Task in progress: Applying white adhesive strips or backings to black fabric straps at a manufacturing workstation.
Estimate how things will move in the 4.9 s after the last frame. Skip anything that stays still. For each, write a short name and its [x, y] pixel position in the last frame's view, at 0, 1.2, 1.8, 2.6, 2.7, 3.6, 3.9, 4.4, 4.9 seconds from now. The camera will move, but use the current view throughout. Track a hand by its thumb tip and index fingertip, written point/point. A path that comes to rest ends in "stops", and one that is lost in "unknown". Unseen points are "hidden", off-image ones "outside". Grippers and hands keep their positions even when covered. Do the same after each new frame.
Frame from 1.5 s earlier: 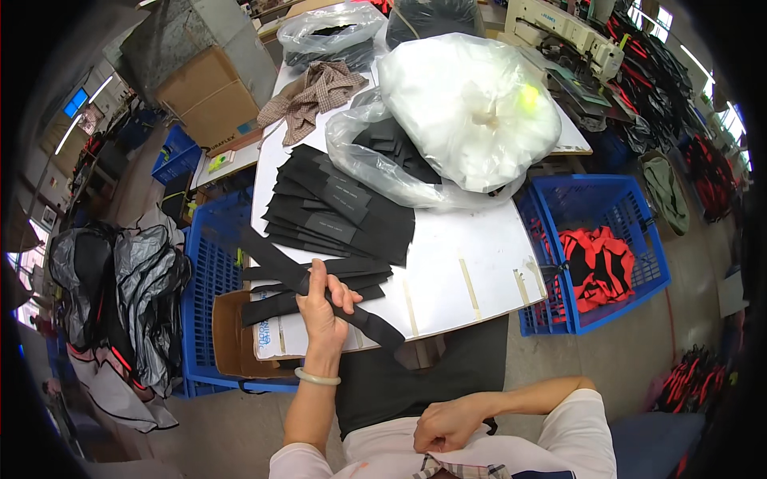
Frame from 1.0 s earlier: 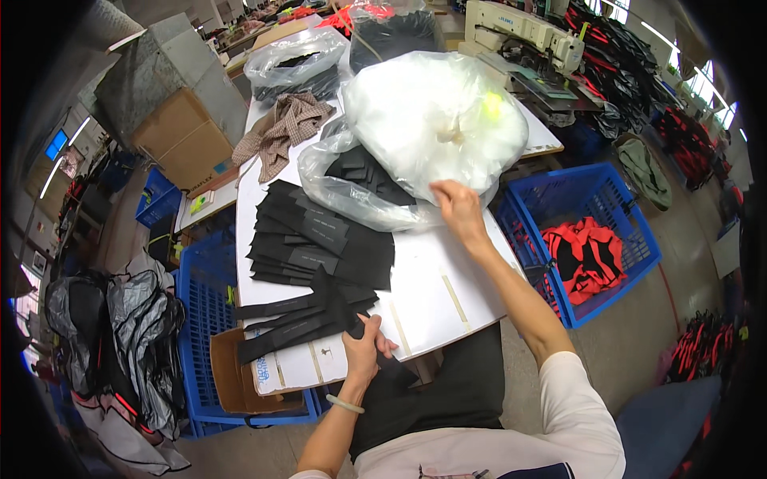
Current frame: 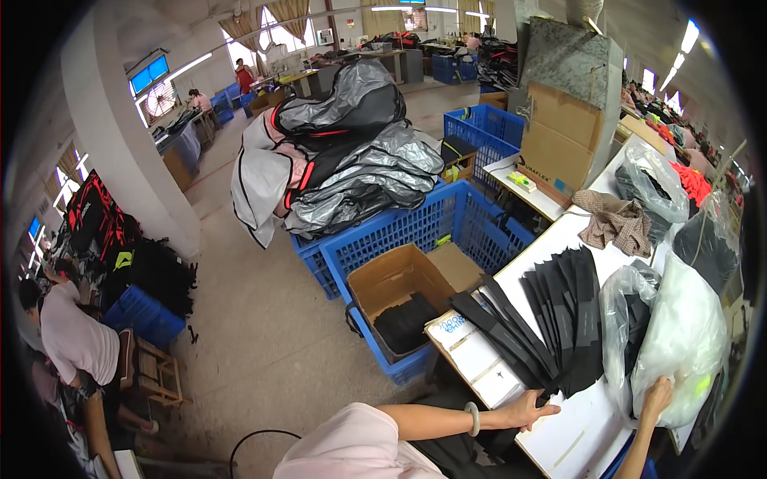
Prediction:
black fabric strap: [545, 394] [561, 373] [561, 376] [572, 380] [570, 376] [529, 362] [538, 380] [546, 377] [543, 375]
white backing strip: hidden [574, 392] [565, 401] [574, 403] [574, 400] [546, 422] [546, 426] [548, 421] [543, 415]
left hand: [562, 407]/[553, 396] [577, 398]/[573, 402] [575, 400]/[569, 405] [581, 409]/[573, 413] [581, 404]/[574, 409] [542, 309]/[535, 340] [547, 330]/[542, 360] stops
right hand: [659, 385]/[660, 385] [564, 417]/[572, 413] [565, 415]/[572, 415] [569, 420]/[575, 420] [570, 417]/[576, 416] [539, 426]/[549, 424] [540, 426]/[549, 428] [542, 433]/[555, 435] [536, 427]/[548, 429]

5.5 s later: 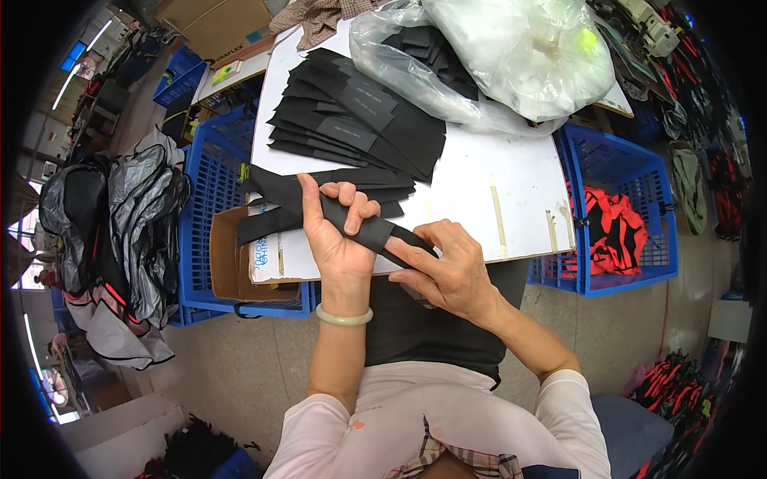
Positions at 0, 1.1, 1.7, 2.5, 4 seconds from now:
black fabric strap: [348, 220] [450, 238] [460, 246] [455, 245] [462, 242]
left hand: [295, 178]/[327, 197] [473, 287]/[480, 257] [470, 274]/[487, 243] [478, 269]/[491, 243] [464, 271]/[489, 238]
right hand: [396, 281]/[395, 246] [485, 252]/[486, 241] [510, 266]/[514, 244] [514, 264]/[517, 242] [535, 233]/[546, 229]

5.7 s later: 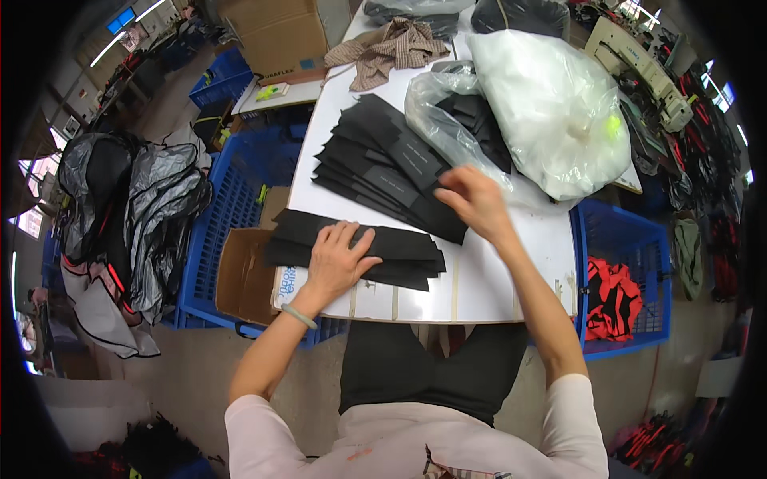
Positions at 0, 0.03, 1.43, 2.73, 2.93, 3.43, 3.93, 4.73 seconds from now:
black fabric strap: [362, 239] [360, 240] [358, 234] [345, 233] stops
black fabric strap: [415, 157] [412, 156] [413, 147] [456, 203] [448, 211] [426, 223] [422, 255] [420, 253]
left hand: [376, 261]/[368, 235] [378, 261]/[369, 234] [380, 263]/[368, 239] [466, 217]/[474, 222] [452, 218]/[468, 225] [420, 217]/[448, 210] [421, 219]/[431, 258] [433, 236]/[448, 258]
right hand: [450, 206]/[457, 197] [433, 192]/[443, 179] [417, 167]/[426, 160] [481, 253]/[482, 261] [478, 265]/[480, 256] [460, 277]/[477, 257] [559, 173]/[558, 170] [542, 197]/[544, 190]

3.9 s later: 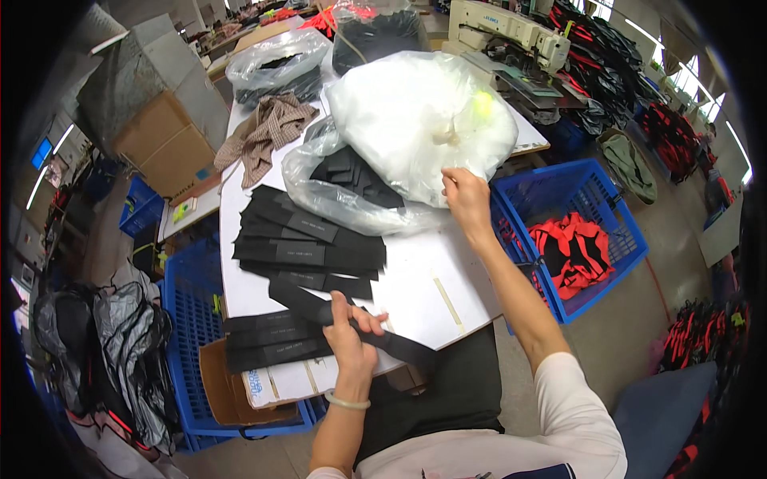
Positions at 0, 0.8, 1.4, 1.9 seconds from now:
black fabric strap: [348, 321] [341, 324] [335, 309] [341, 322]
white backing strip: hidden [413, 212] [374, 311] [391, 323]
left hand: [328, 293]/[353, 322] [343, 305]/[367, 315] [389, 316]/[384, 303] [374, 309]/[373, 323]
right hand: [442, 184]/[442, 181] [428, 221]/[425, 214] [403, 338]/[409, 324] [397, 332]/[398, 327]

